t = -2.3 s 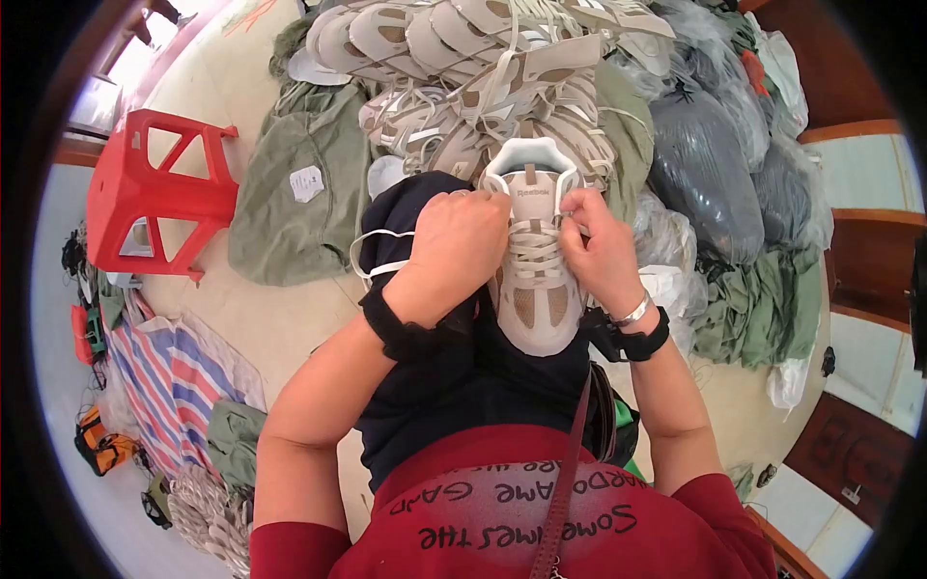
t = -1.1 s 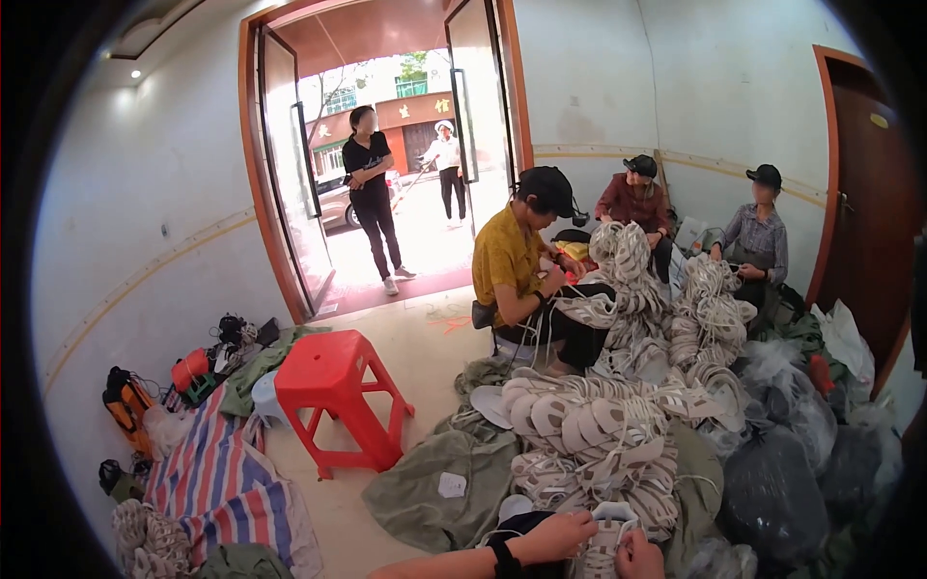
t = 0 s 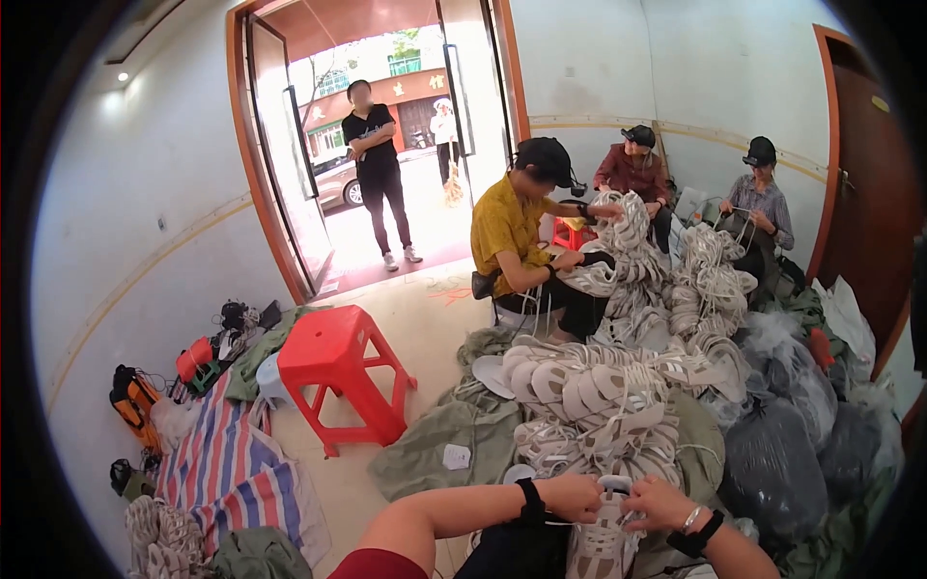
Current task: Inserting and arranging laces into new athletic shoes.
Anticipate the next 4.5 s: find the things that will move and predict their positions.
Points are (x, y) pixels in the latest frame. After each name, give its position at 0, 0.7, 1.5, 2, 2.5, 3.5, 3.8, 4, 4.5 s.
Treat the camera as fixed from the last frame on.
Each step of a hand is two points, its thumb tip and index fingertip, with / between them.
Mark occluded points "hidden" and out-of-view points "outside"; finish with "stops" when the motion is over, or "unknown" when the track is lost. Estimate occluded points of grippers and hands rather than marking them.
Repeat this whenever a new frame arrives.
beige and white sneaker upper: (605, 538) (609, 519) (608, 530) (598, 537) (607, 527) (600, 533) stops
cream flat shoelace: (603, 538) (608, 524) (612, 519) (601, 527) (605, 519) (599, 525) stops
left hand: (587, 520)/(585, 510) (587, 517)/(587, 516) (610, 479)/(610, 487) (624, 435)/(620, 436) (610, 417)/(616, 419) (613, 442)/(617, 429) (603, 420)/(610, 413) (607, 415)/(620, 417) (630, 414)/(645, 425)
right hand: (629, 529)/(631, 514) (635, 529)/(629, 517) (653, 414)/(648, 420) (634, 435)/(622, 440) (619, 426)/(611, 436) (618, 438)/(613, 447) (626, 409)/(618, 416) (631, 383)/(622, 387) (644, 347)/(634, 351)

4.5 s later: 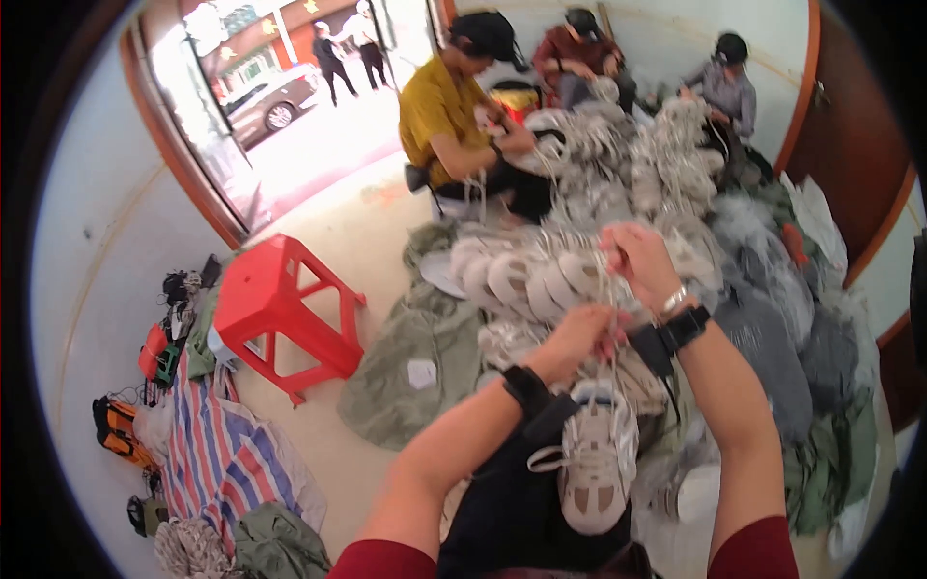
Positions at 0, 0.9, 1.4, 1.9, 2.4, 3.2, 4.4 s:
left hand: (607, 308)/(627, 320) (578, 317)/(571, 314) (559, 457)/(565, 447) (545, 415)/(542, 419) (578, 448)/(575, 445) (560, 446)/(561, 436) (560, 446)/(559, 440)
right hand: (615, 226)/(603, 231) (606, 335)/(592, 348) (629, 311)/(615, 324) (642, 315)/(627, 328) (640, 323)/(623, 334) (635, 322)/(619, 336) (653, 312)/(639, 319)

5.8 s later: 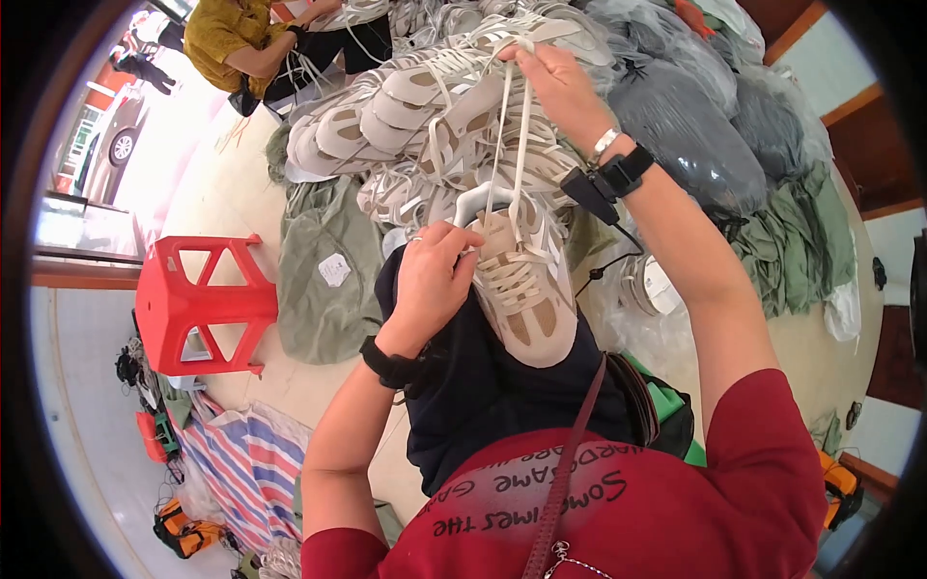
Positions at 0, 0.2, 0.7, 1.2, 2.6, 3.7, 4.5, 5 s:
left hand: (471, 255)/(476, 242) (490, 245)/(493, 231) (496, 205)/(488, 196) (485, 194)/(483, 209) (499, 236)/(509, 210) (516, 248)/(517, 223) (516, 247)/(508, 242) (514, 244)/(508, 242)
right hand: (523, 53)/(506, 58) (508, 55)/(488, 62) (445, 74)/(425, 84) (480, 151)/(478, 143) (549, 241)/(552, 240) (555, 234)/(550, 230) stops

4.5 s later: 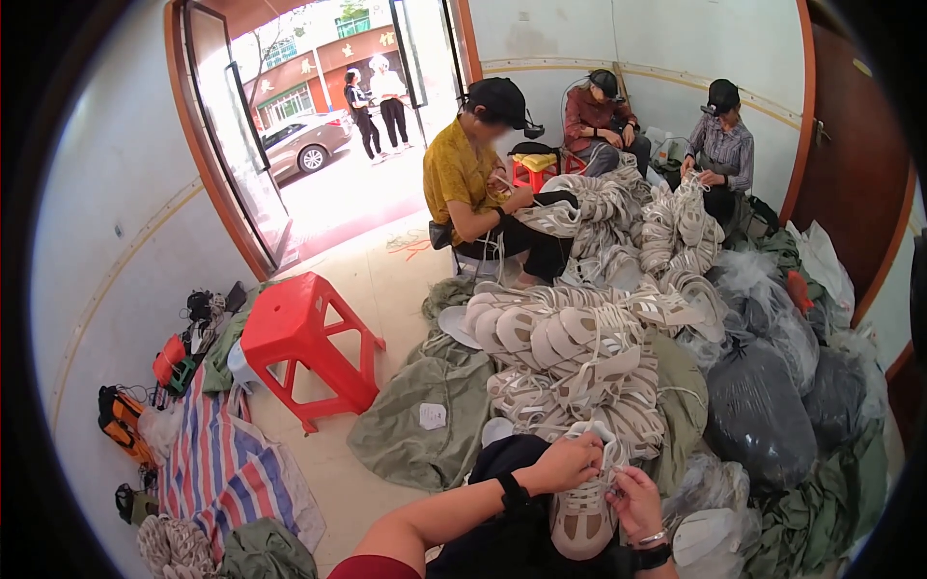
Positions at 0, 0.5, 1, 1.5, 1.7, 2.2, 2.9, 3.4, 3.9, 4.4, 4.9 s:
left hand: (594, 474)/(590, 468) (594, 472)/(590, 468) (594, 472)/(591, 467) (593, 468)/(591, 463) (592, 473)/(591, 467) (586, 451)/(576, 450) (570, 405)/(568, 424) (597, 416)/(591, 424) (596, 402)/(607, 387) (499, 408)/(513, 382) (398, 457)/(400, 460)
right hand: (620, 475)/(620, 469) (625, 473)/(624, 468) (628, 470)/(628, 463) (628, 470)/(624, 467) (623, 471)/(617, 471) (622, 466)/(613, 464) (623, 477)/(620, 471) (603, 470)/(605, 441) (588, 464)/(580, 454) (745, 480)/(730, 496) (816, 518)/(815, 505)

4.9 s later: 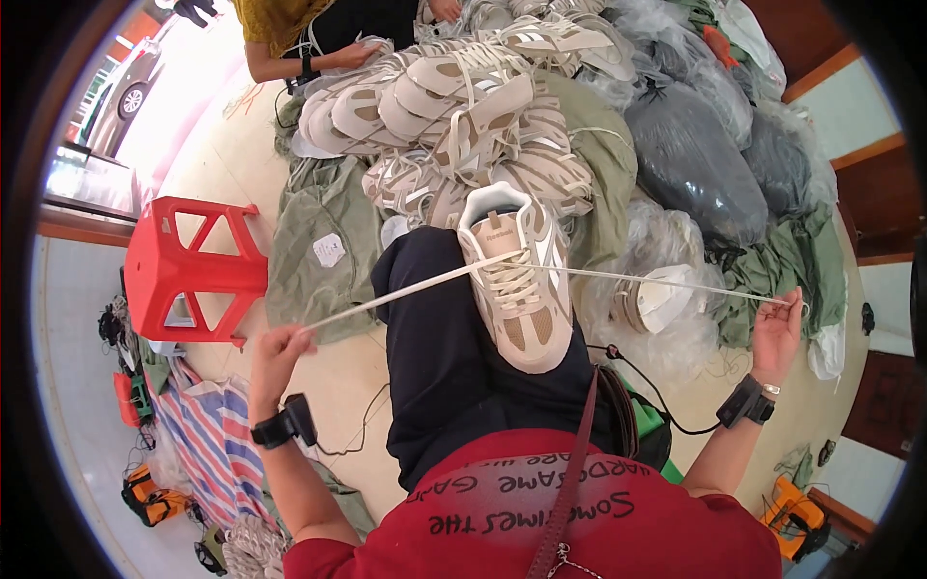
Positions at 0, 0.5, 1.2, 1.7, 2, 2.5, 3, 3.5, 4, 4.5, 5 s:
left hand: (297, 332)/(302, 333) (293, 392)/(298, 403) (305, 406)/(316, 400) (269, 330)/(274, 318) (391, 269)/(393, 266) (468, 261)/(464, 257) (480, 262)/(472, 253) (469, 270)/(477, 251) (485, 243)/(485, 244) (453, 108)/(462, 112) (460, 91)/(483, 88)
right hand: (800, 302)/(796, 284) (773, 284)/(766, 273) (651, 233)/(639, 229) (558, 250)/(559, 252) (547, 243)/(549, 243) (541, 243)/(545, 243) (538, 247)/(542, 237) (547, 250)/(536, 233) (518, 235)/(526, 230) (488, 117)/(478, 122) (477, 37)/(463, 57)

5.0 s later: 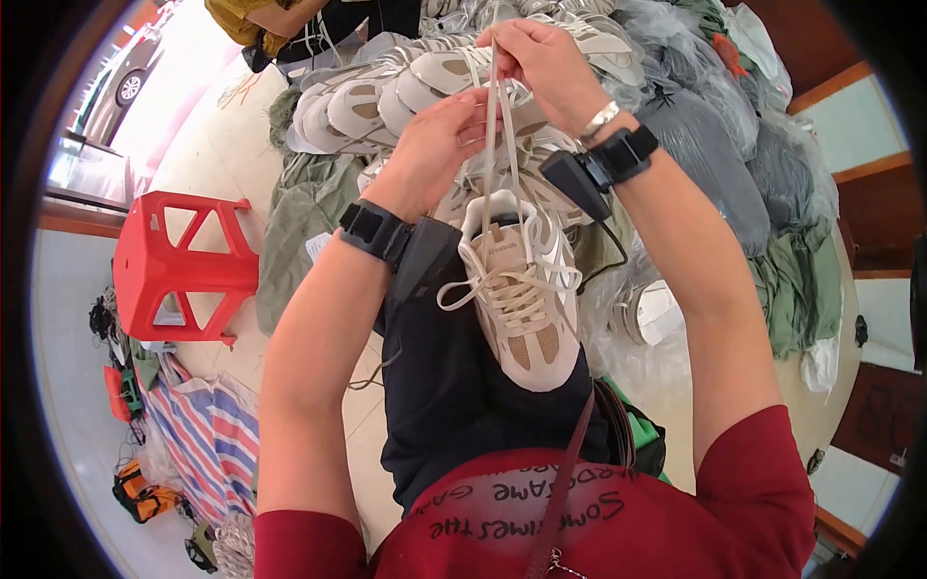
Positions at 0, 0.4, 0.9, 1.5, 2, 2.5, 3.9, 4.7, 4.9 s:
left hand: (471, 96)/(494, 94) (469, 104)/(491, 107) (305, 222)/(323, 215) (478, 221)/(477, 189) (494, 231)/(508, 215) (504, 247)/(510, 240) (476, 236)/(469, 232) (385, 225)/(380, 224) (365, 227)/(366, 225)
right hand: (493, 39)/(477, 59) (541, 38)/(512, 49) (664, 183)/(646, 188) (546, 257)/(552, 271) (545, 252)/(551, 262) (549, 258)/(552, 264) (563, 255)/(557, 244) (559, 257)/(547, 250) (563, 260)/(555, 250)

